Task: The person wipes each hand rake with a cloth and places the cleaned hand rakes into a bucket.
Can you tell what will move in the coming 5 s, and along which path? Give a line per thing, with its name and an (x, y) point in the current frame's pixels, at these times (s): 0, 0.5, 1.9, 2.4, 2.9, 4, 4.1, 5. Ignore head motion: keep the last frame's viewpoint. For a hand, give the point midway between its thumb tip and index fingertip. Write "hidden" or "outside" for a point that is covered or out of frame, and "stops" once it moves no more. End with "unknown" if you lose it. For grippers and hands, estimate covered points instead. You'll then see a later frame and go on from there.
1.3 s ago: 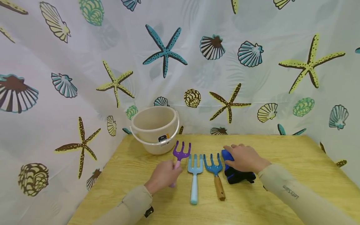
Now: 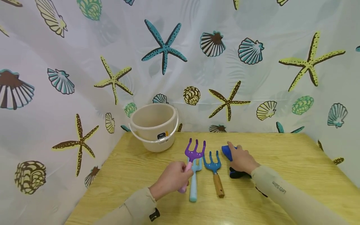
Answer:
purple hand rake with pink handle: (190, 163) (192, 163) (194, 167) (193, 164) (195, 168) stops
blue and black cloth: (235, 161) (232, 147) (216, 157) (206, 160) (213, 154) (208, 155) (207, 156) (205, 156)
left hand: (192, 170) (193, 168) (198, 171) (197, 168) (199, 173) stops
right hand: (228, 150) (226, 139) (209, 157) (201, 159) (206, 153) (202, 157) stops

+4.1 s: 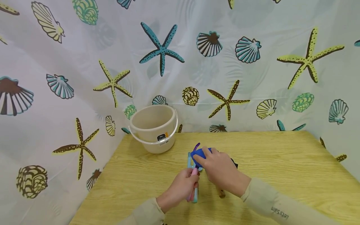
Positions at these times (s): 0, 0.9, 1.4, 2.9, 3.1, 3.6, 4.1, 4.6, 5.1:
blue and black cloth: (206, 156) (204, 157) (210, 156) (215, 156) (218, 153) (211, 165) (207, 163) (210, 163) (203, 159)
right hand: (200, 158) (200, 156) (204, 156) (212, 156) (213, 154) (207, 163) (204, 162) (208, 163) (199, 158)

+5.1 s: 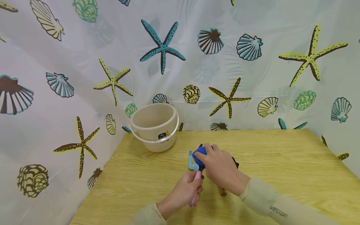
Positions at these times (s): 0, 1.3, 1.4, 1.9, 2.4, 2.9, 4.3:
blue and black cloth: (205, 157) (217, 155) (218, 154) (212, 161) (216, 163) (221, 158) (210, 153)
right hand: (200, 156) (212, 155) (212, 154) (208, 161) (213, 162) (216, 157) (205, 149)

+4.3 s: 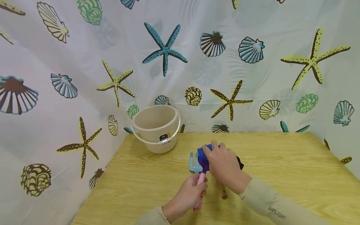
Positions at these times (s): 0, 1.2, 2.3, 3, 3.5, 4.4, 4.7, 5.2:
blue and black cloth: (212, 154) (207, 162) (211, 170) (212, 168) (214, 167) (215, 170) (217, 170) (226, 163)
right hand: (206, 151) (203, 162) (209, 168) (210, 168) (212, 166) (211, 172) (215, 169) (221, 161)

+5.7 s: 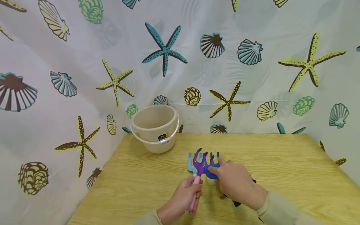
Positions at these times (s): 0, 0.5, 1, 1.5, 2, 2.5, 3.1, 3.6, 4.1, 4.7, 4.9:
blue and black cloth: (215, 172) (209, 171) (208, 166) (216, 173) (210, 169) (211, 170) (216, 171) (221, 166) (221, 158) (213, 166) (211, 170)
right hand: (213, 171) (207, 169) (206, 165) (214, 169) (207, 166) (209, 168) (214, 169) (219, 164) (215, 158) (211, 168) (210, 170)

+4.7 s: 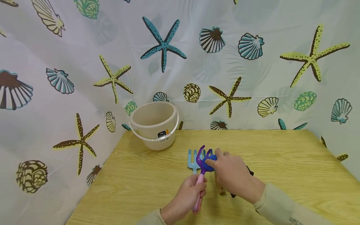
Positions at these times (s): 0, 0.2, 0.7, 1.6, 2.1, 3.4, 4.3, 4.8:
purple hand rake with pink handle: (201, 175) (201, 175) (208, 179) (200, 176) (197, 174) (199, 177) stops
blue and black cloth: (213, 164) (211, 167) (217, 156) (217, 168) (216, 169) (220, 167) (214, 166) (212, 171)
right hand: (210, 165) (209, 168) (209, 157) (214, 167) (213, 167) (216, 166) (211, 168) (210, 170)

